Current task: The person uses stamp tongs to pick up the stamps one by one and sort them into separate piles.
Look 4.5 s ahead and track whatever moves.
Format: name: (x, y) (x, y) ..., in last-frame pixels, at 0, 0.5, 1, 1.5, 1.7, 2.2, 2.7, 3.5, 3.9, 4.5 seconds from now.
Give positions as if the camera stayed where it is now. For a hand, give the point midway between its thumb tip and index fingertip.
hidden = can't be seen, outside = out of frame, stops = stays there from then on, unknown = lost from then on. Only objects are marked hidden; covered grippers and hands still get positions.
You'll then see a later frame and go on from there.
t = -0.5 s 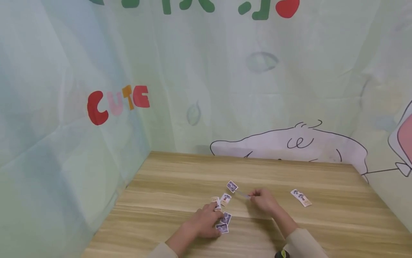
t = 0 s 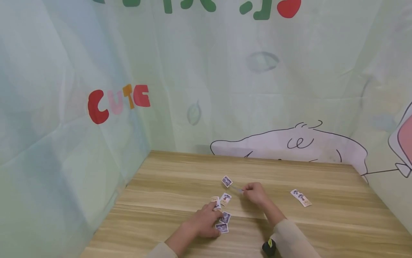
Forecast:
metal stamp tongs: (239, 190) (235, 186) (233, 185) (232, 185) (233, 186) (238, 191) (239, 198) (243, 207) (242, 214) (241, 219)
right hand: (235, 192) (232, 189) (229, 186) (229, 187) (231, 188) (235, 194) (236, 199) (241, 209) (240, 215) (240, 221)

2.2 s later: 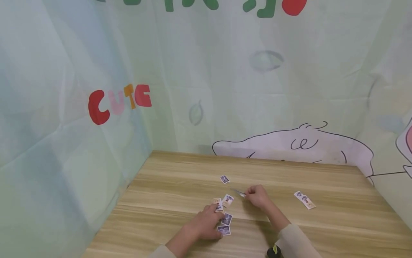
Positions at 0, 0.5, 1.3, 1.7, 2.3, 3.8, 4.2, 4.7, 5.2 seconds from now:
metal stamp tongs: (241, 193) (242, 200) (246, 210) (245, 216) (244, 222) (244, 222) (246, 218) (249, 209) (252, 201)
dark purple stamp: (227, 219) (227, 219) (227, 219) (227, 219) (227, 219) (229, 217) (231, 213) (235, 203) (238, 193)
right hand: (237, 195) (238, 201) (243, 211) (243, 218) (242, 223) (241, 222) (243, 219) (246, 210) (249, 202)

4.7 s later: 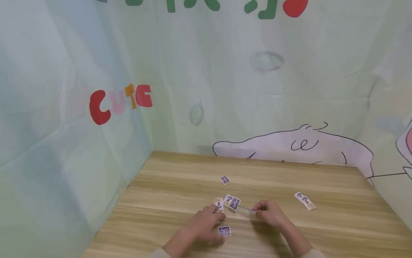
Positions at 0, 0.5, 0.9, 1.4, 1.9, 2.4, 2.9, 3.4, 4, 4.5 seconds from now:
metal stamp tongs: (249, 210) (252, 201) (249, 195) (244, 190) (241, 187) (239, 186) (239, 187) (240, 188) (244, 194) (246, 200)
dark purple stamp: (235, 204) (239, 193) (237, 187) (233, 183) (231, 180) stops
left hand: (217, 226) (218, 219) (218, 216) stops
right hand: (247, 211) (250, 203) (246, 196) (241, 191) (238, 188) (236, 187) (236, 188) (237, 190) (241, 196) (243, 201)

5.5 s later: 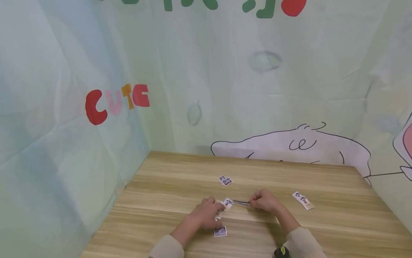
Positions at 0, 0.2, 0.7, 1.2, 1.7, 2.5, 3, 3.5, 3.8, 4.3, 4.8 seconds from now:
metal stamp tongs: (243, 203) (242, 204) (241, 204) (241, 204) (243, 204) (250, 208) (253, 211) (264, 211) (272, 211) (282, 211) (292, 212)
cream and orange illustrated stamp: (228, 204) (228, 204) (228, 204) (227, 204) (228, 203) (233, 208) (236, 211) (246, 209) (254, 208) (264, 206) (274, 206)
left hand: (216, 215) (216, 215) (216, 215) (216, 215) (215, 214) (215, 217) (215, 220) (216, 227) (217, 229) (214, 228) (212, 222)
right hand: (241, 203) (241, 204) (239, 203) (239, 204) (242, 203) (248, 208) (251, 212) (261, 212) (268, 213) (279, 214) (289, 216)

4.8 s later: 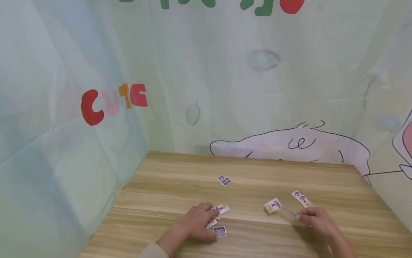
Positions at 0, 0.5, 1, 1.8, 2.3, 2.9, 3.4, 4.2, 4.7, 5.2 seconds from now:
metal stamp tongs: (291, 211) (295, 212) (304, 213) (325, 215) (327, 215) (328, 215) (325, 212) (295, 208) (278, 209) (266, 209)
cream and orange illustrated stamp: (273, 206) (278, 206) (286, 204) (306, 204) (309, 205) stops
right hand: (288, 215) (293, 216) (302, 217) (319, 219) (322, 218) (323, 219) (318, 214) (292, 212) (275, 212) (263, 211)

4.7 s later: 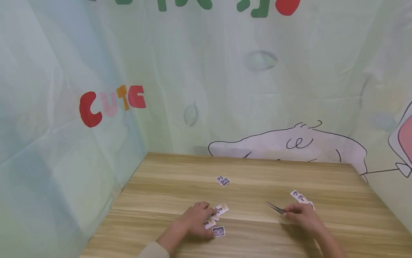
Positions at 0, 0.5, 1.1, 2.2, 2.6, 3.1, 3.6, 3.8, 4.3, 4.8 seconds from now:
metal stamp tongs: (277, 209) (265, 209) (253, 209) (239, 207) (236, 207) (236, 208) (236, 209) (236, 209) (238, 207) (240, 208)
right hand: (274, 212) (262, 211) (252, 211) (237, 207) (235, 208) (234, 209) (234, 208) (234, 209) (236, 208) (238, 209)

